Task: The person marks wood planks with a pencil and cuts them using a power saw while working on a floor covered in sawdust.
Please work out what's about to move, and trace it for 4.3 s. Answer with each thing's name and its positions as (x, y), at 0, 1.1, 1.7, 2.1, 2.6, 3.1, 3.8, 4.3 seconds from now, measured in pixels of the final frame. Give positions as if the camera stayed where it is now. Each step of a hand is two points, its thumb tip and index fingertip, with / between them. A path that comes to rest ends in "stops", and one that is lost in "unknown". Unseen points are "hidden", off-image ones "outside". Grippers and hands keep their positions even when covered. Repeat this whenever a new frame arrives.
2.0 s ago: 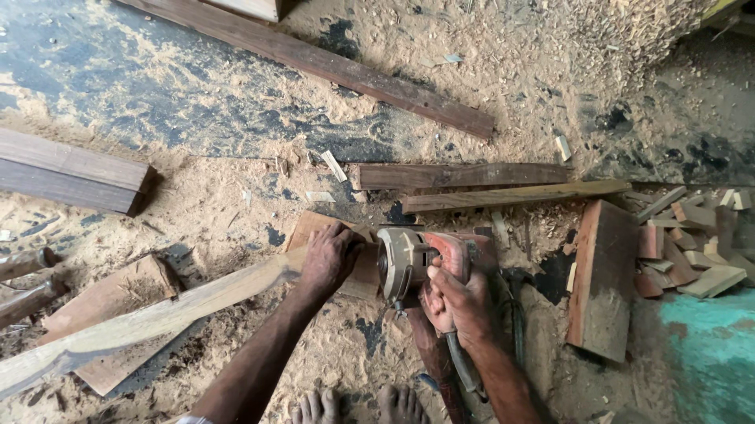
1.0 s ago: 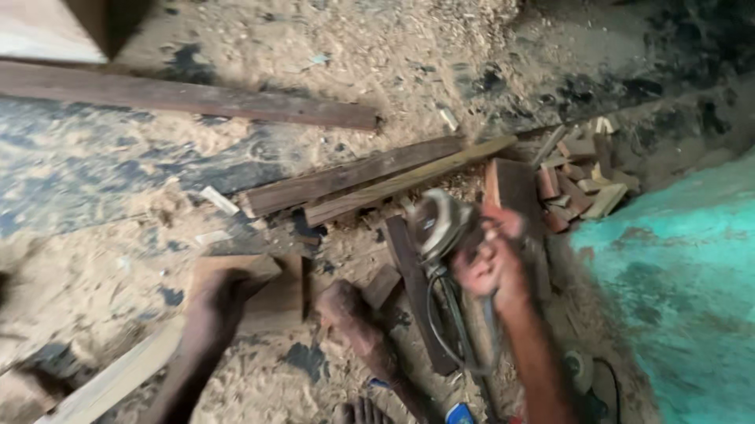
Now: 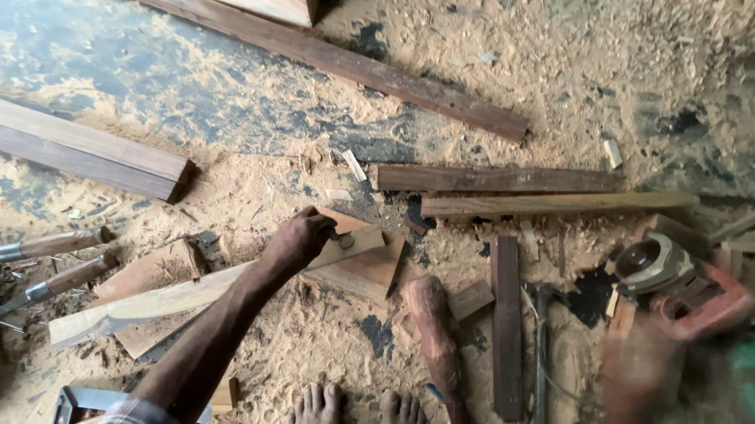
curved two-tone wood plank: (212, 290) (195, 295) (186, 298) (194, 296) stops
wooden club mallet: (439, 347) (380, 276) (393, 256) (377, 251) (377, 248) (375, 254) (399, 229) (387, 184)
left hand: (330, 229)/(332, 226) (325, 249)/(305, 204) (322, 255)/(296, 208) (305, 286)/(279, 227) (310, 288)/(284, 234) (308, 286)/(281, 232) stops
right hand: (607, 342)/(653, 334) (397, 322)/(407, 262) (399, 310)/(421, 248) (382, 299)/(402, 236) (383, 304)/(413, 246) (375, 309)/(403, 247) (409, 279)/(427, 219) (395, 262)/(431, 202)

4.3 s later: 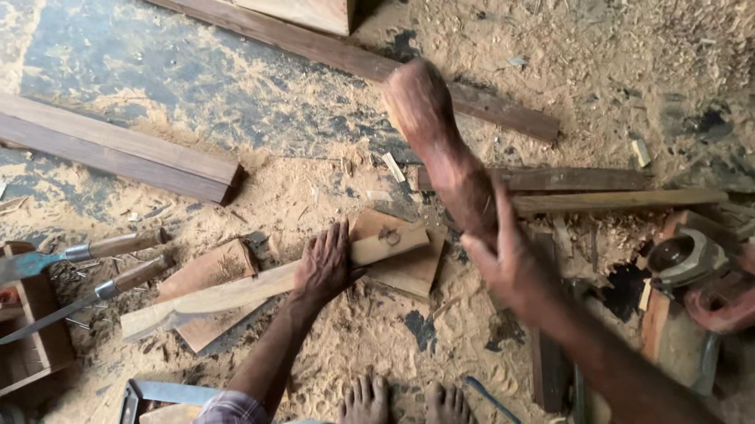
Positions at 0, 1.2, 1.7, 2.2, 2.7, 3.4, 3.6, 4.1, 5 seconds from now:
red handheld power saw: (705, 278) (705, 278) (705, 278) (705, 278) (705, 278) (741, 249) (746, 253) (554, 282) (432, 258)
curved two-tone wood plank: (274, 283) (285, 279) (285, 277) (304, 257) (310, 277) (366, 286) (366, 297) (379, 297) (375, 292)
wooden club mallet: (458, 177) (476, 216) (493, 255) (557, 306) (562, 294) stops
left hand: (368, 270)/(343, 220) (370, 264)/(351, 219) (371, 268)/(351, 223) (345, 271)/(335, 236) (345, 277)/(330, 256) (377, 293)/(356, 283) (375, 303)/(357, 287) (384, 301)/(362, 278) (372, 297)/(359, 274)
right hand: (473, 247)/(508, 191) (496, 259)/(509, 201) (495, 301)/(532, 254) (574, 363)/(593, 340) (528, 419)/(529, 412) (754, 256)/(751, 247) outside (551, 280)/(547, 249) (446, 267)/(451, 254)

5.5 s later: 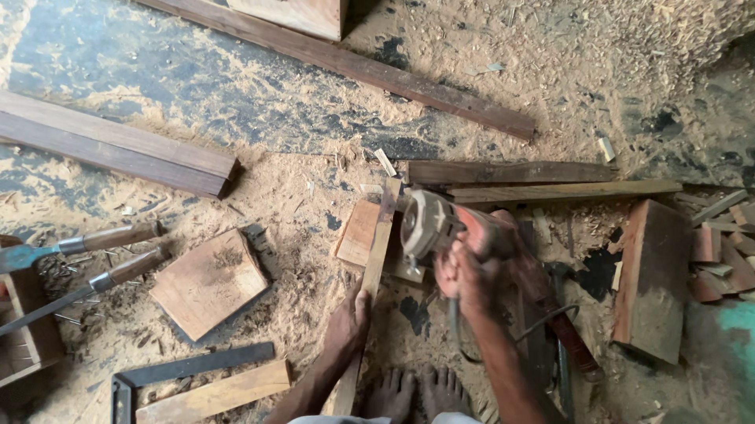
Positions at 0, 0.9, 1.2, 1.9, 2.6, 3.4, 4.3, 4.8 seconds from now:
red handheld power saw: (448, 233) (479, 255) (485, 259) (441, 233) (394, 201) (377, 194) (407, 156) (473, 179)
curved two-tone wood plank: (368, 292) (349, 292) (346, 288) (395, 280) (402, 274) (398, 270) (395, 270) (380, 276)
left hand: (363, 291)/(357, 273) (352, 310)/(338, 309) (346, 329)/(326, 327) (404, 306)/(399, 311) (415, 315)/(401, 317) (409, 314)/(383, 311) (407, 317)/(393, 315) (387, 318)/(365, 314)
right hand: (456, 243)/(457, 236) (485, 258)/(480, 244) (483, 259)/(479, 244) (454, 224)/(452, 214) (419, 205)/(420, 196) (422, 197)/(421, 186) (461, 153)/(457, 143) (518, 193)/(511, 182)

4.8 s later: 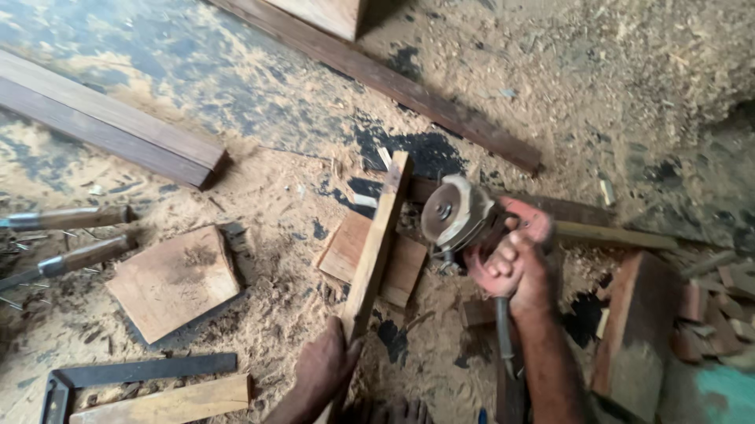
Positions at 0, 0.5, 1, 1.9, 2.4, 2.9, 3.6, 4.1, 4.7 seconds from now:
red handheld power saw: (486, 230) (406, 213) (393, 203) (439, 192) (609, 275) (586, 287) (540, 289) (459, 273) (430, 257)
curved two-tone wood plank: (361, 294) (368, 294) (377, 291) (371, 284) (263, 285) (269, 281) (263, 278) (251, 271) (247, 274)
left hand: (361, 340)/(339, 331) (370, 338)/(356, 335) (379, 333)/(354, 325) (373, 338)/(357, 330) (247, 311)/(240, 293) (361, 271)/(361, 223) (288, 282)/(274, 275) (283, 268)/(275, 259) (279, 274)/(280, 252)
right hand: (517, 238)/(511, 225) (427, 218)/(431, 206) (412, 208)/(413, 201) (483, 203)/(476, 190) (664, 303)/(649, 289) (635, 312)/(617, 292) (580, 299)/(561, 281) (488, 283)/(485, 253) (454, 258)/(449, 243)

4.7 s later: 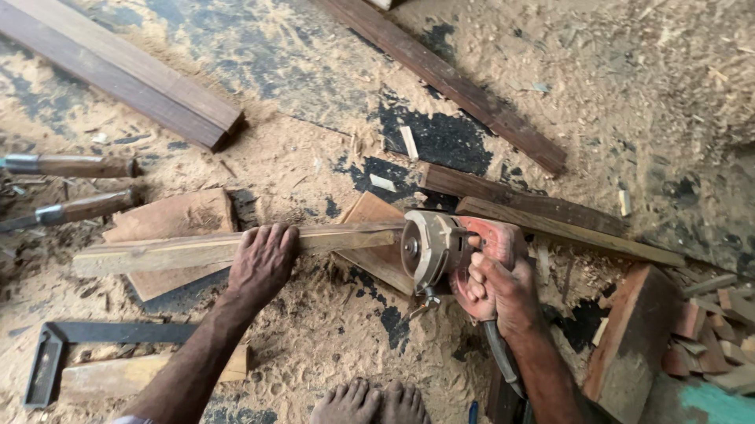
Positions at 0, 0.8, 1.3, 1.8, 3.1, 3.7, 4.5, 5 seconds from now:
red handheld power saw: (460, 259) (484, 266) (712, 382) (714, 370) (653, 334) stops
curved two-tone wood plank: (254, 247) (258, 247) (310, 246) (349, 252) (288, 243) (251, 245) (280, 242) (283, 244)
wooden club mallet: (531, 323) (531, 323) (531, 323) (531, 323) (524, 340) (406, 376) (394, 362) (394, 362)
left hand: (287, 251)/(289, 228) (295, 250)/(288, 226) (379, 278)/(393, 229) (397, 288)/(415, 244) (304, 280)/(298, 233) (256, 267)/(250, 234) (252, 293)/(244, 240) (243, 296)/(255, 240)
right hand: (478, 260)/(472, 243) (509, 278)/(507, 254) outside/(747, 411) (751, 392)/(748, 386) (495, 346)/(535, 327) (428, 388)/(444, 360) outside outside

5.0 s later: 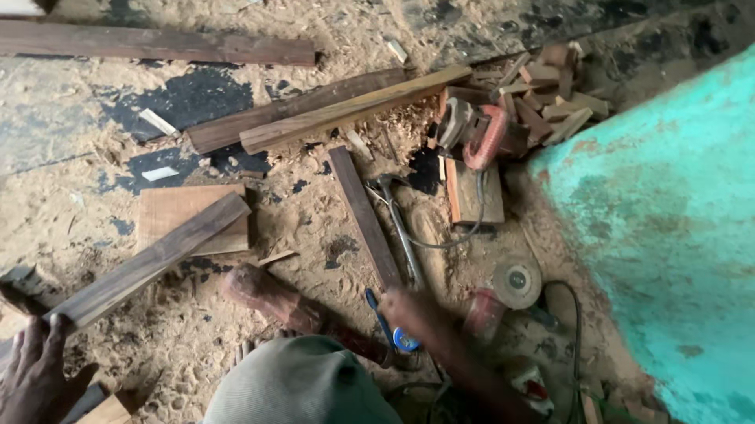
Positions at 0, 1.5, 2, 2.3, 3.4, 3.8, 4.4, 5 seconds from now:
curved two-tone wood plank: (100, 297) (63, 333) (46, 319) (46, 324) (107, 328) (65, 308) (12, 304) (12, 304)
blue pencil: (379, 316) (129, 258) (233, 188) (281, 178) (234, 63) (226, 70) (214, 171) (215, 214)
long dark wood plank: (118, 42) (118, 42) (118, 42) (118, 42) (1, 58) (3, 59) outside (32, 206)
left hand: (99, 363)/(57, 315) (99, 337)/(72, 307) outside outside outside outside outside outside/(1, 192)
right hand: (384, 306)/(394, 312) (206, 278)/(163, 248) (266, 179)/(262, 175) (296, 185)/(302, 191) (248, 82)/(257, 60) (254, 94)/(261, 66) (237, 187)/(254, 170) (226, 222)/(238, 200)

